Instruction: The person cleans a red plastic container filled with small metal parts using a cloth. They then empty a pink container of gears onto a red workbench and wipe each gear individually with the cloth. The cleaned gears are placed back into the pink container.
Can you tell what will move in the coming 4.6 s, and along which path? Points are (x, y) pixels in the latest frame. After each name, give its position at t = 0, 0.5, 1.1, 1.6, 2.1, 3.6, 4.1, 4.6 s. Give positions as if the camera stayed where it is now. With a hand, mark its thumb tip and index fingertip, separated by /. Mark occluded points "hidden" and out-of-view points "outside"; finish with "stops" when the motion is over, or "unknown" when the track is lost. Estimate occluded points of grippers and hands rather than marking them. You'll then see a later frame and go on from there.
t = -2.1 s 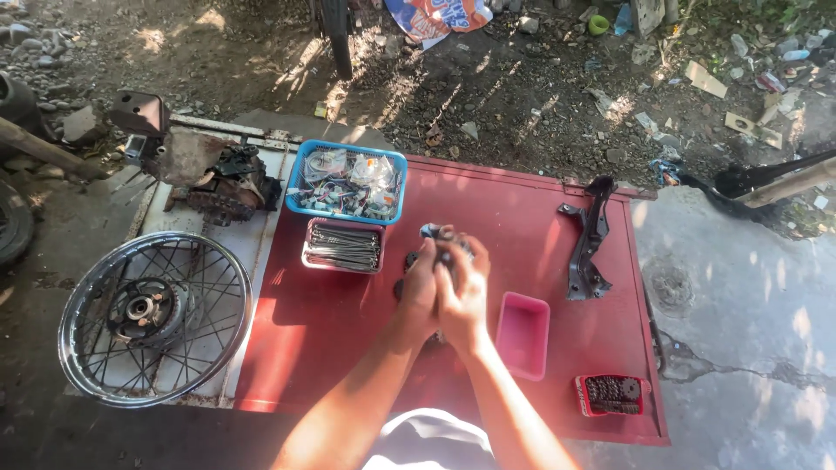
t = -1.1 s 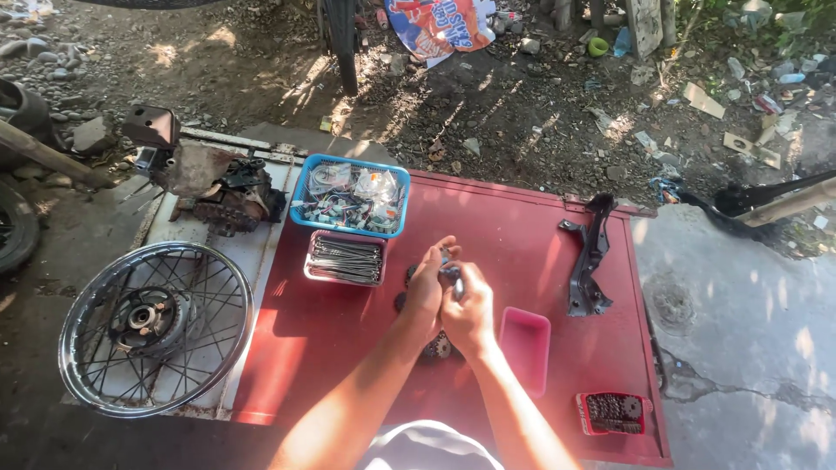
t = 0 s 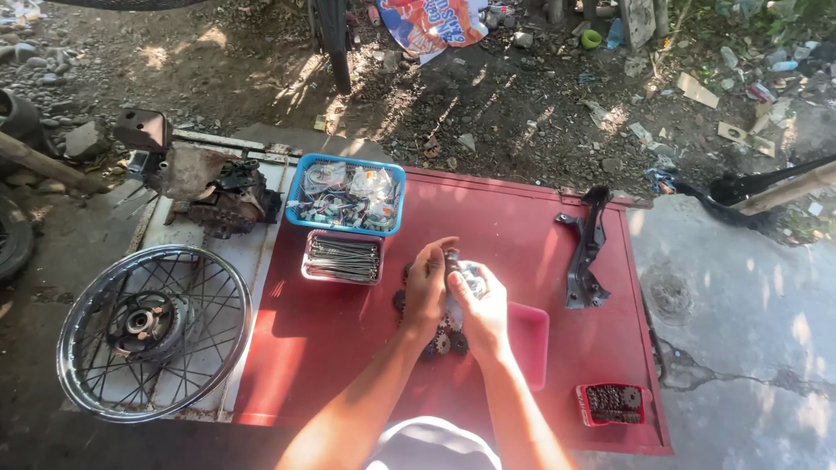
blue-gray cloth: (466, 285) (453, 276) (451, 281) (455, 271) (469, 266) (466, 309) (512, 286) (518, 305)
rusty brown sprocket: (449, 262) hidden hidden hidden hidden (463, 275) hidden hidden
left hand: (440, 248)/(459, 240) (436, 242)/(448, 238) (426, 244)/(454, 248) (430, 239)/(461, 241) (447, 245)/(470, 241) (461, 247)/(483, 266) (486, 257)/(514, 264) (513, 274)/(537, 274)
right hand: (452, 274)/(457, 266) (455, 293)/(449, 267) (444, 292)/(439, 275) (448, 278)/(442, 265) (463, 271)/(459, 258) (461, 318)/(457, 289) (500, 287)/(510, 272) (514, 306)/(520, 295)

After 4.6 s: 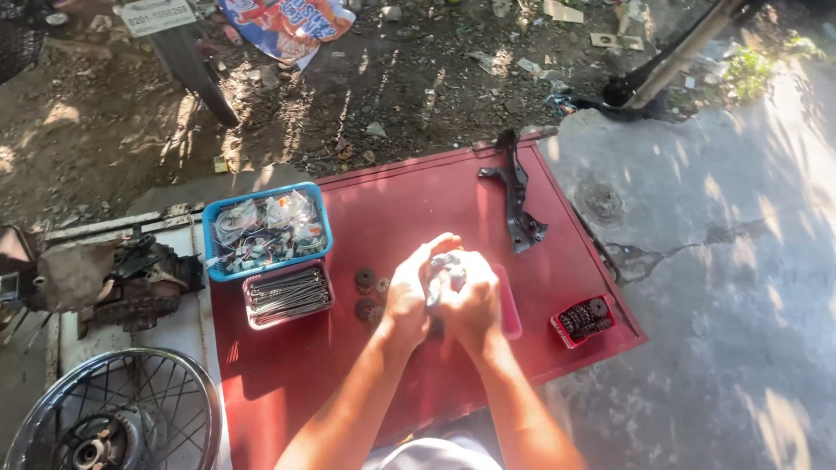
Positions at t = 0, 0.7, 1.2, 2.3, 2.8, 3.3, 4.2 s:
blue-gray cloth: (444, 274) (463, 284) (498, 278) (465, 270) (457, 286) (466, 264) (459, 264)
left hand: (427, 248)/(450, 238) (450, 257)/(471, 244) (478, 263)/(499, 259) (438, 261)/(457, 245) (420, 244)/(443, 229) (438, 229)/(451, 216) (459, 252)/(464, 228)
right hand: (441, 276)/(442, 264) (451, 288)/(460, 270) (484, 277)/(487, 264) (456, 295)/(449, 275) (447, 291)/(443, 278) (451, 274)/(448, 267) (457, 252)/(459, 245)

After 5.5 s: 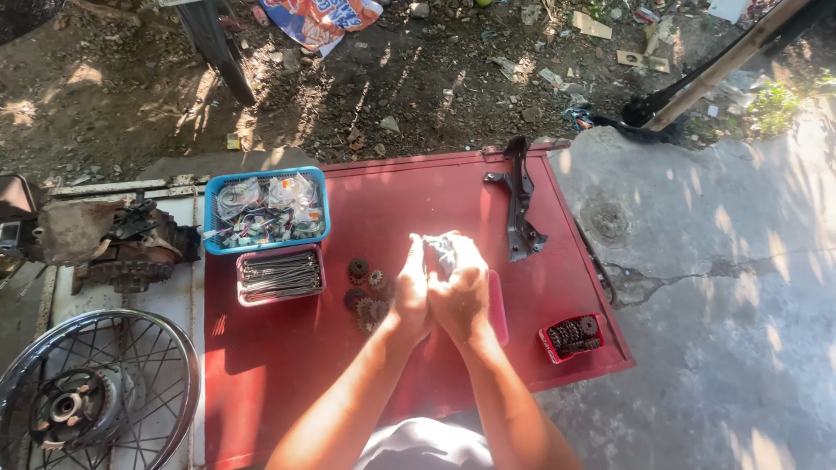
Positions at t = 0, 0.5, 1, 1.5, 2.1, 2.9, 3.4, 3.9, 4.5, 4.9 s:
blue-gray cloth: (441, 253) (441, 276) (436, 248) (437, 261) (423, 289) (443, 272) (437, 269) (417, 284) (411, 274) (414, 265)
rusty brown sprocket: hidden (429, 244) hidden hidden (403, 262) (422, 258) (406, 271) (402, 261) stops
left hand: (416, 238)/(453, 238) (415, 224)/(456, 222) (413, 244)/(442, 238) (415, 248)/(435, 238) (394, 244)/(424, 235) (397, 245)/(415, 234) (397, 242)/(418, 226) (392, 238)/(430, 229) (384, 232)/(427, 227) (382, 233)/(422, 230)
right hand: (426, 260)/(431, 251) (427, 274)/(426, 263) (429, 267)/(428, 242) (428, 269)/(421, 249) (413, 296)/(411, 284) (431, 273)/(429, 266) (420, 276)/(429, 260) (409, 281)/(404, 265) (396, 259)/(398, 253) (405, 260)/(406, 253)

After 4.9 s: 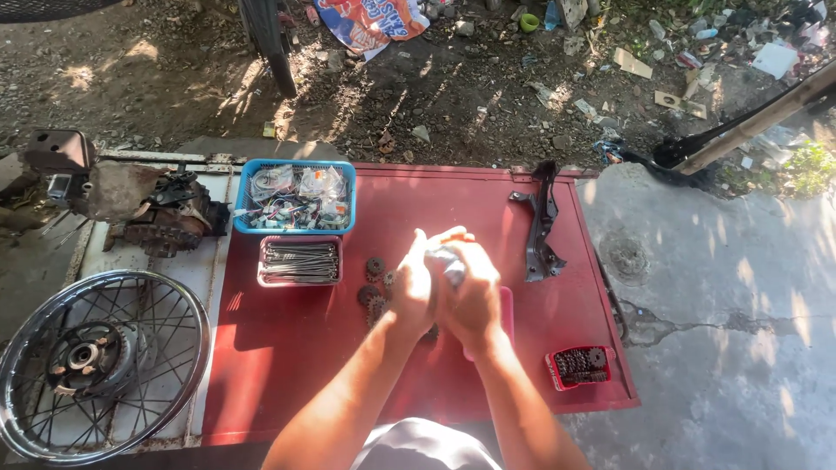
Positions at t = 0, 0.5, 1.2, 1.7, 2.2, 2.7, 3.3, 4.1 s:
blue-gray cloth: (448, 264) (435, 286) (462, 270) (443, 286) (468, 252) (457, 278) (463, 328) (461, 376)
rusty brown sprocket: (428, 253) (426, 251) (432, 261) (434, 253) (447, 265) (451, 271) (456, 276) (459, 332)
left hand: (417, 227)/(456, 230) (411, 219)/(453, 218) (406, 220)/(450, 221) (413, 222)/(453, 225) (438, 237)/(472, 240) (418, 234)/(461, 238) (436, 245)/(469, 254) (450, 334)/(449, 331)
right hand: (440, 257)/(442, 251) (430, 277)/(434, 262) (447, 269)/(450, 261) (437, 276)/(436, 267) (454, 253)/(454, 248) (443, 276)/(447, 267) (463, 295)/(469, 288) (462, 348)/(462, 346)

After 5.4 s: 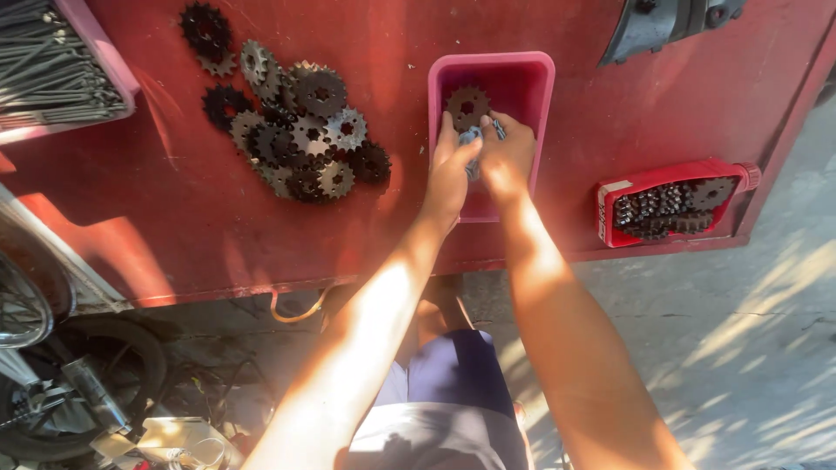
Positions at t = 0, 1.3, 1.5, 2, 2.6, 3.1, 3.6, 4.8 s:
blue-gray cloth: (475, 146) (347, 158) (358, 143) (369, 128) (278, 133) (9, 348) hidden hidden
black sprocket: (320, 93) (320, 93) (320, 93) (321, 86) (178, 76) outside hidden hidden
left hand: (479, 141)/(443, 111) (308, 153)/(312, 134) (299, 136)/(304, 117) (320, 100)/(311, 77) (243, 86)/(223, 61) outside unknown
right hand: (482, 116)/(485, 110) (345, 127)/(347, 119) (354, 114)/(373, 87) (361, 90)/(377, 73) (249, 82)/(267, 65) outside unknown

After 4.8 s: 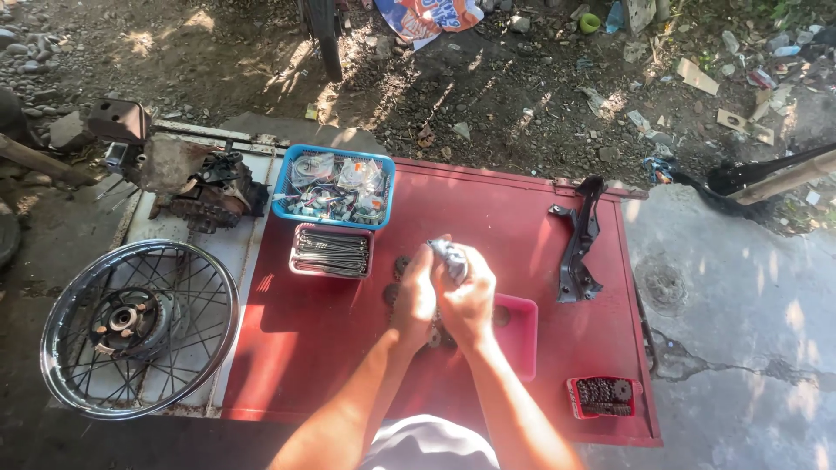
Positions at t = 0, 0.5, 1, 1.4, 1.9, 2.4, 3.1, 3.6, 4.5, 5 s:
blue-gray cloth: (449, 258) (451, 254) (442, 271) (453, 258) (457, 260) (454, 259) (453, 246) (456, 236) (455, 250) (459, 242)
left hand: (434, 245)/(446, 239) (425, 240)/(445, 236) (421, 238)/(440, 256) (425, 249)/(444, 251) (422, 239)/(450, 237) (435, 234)/(456, 227) (432, 227)/(451, 212) (437, 220)/(456, 211) (437, 221)/(448, 230) (442, 243)/(442, 228)
right hand: (437, 259)/(438, 252) (445, 260)/(441, 247) (434, 273)/(427, 261) (439, 263)/(433, 257) (443, 264)/(436, 266) (447, 251)/(440, 255) (442, 237)/(432, 242) (445, 240)/(438, 240) stops

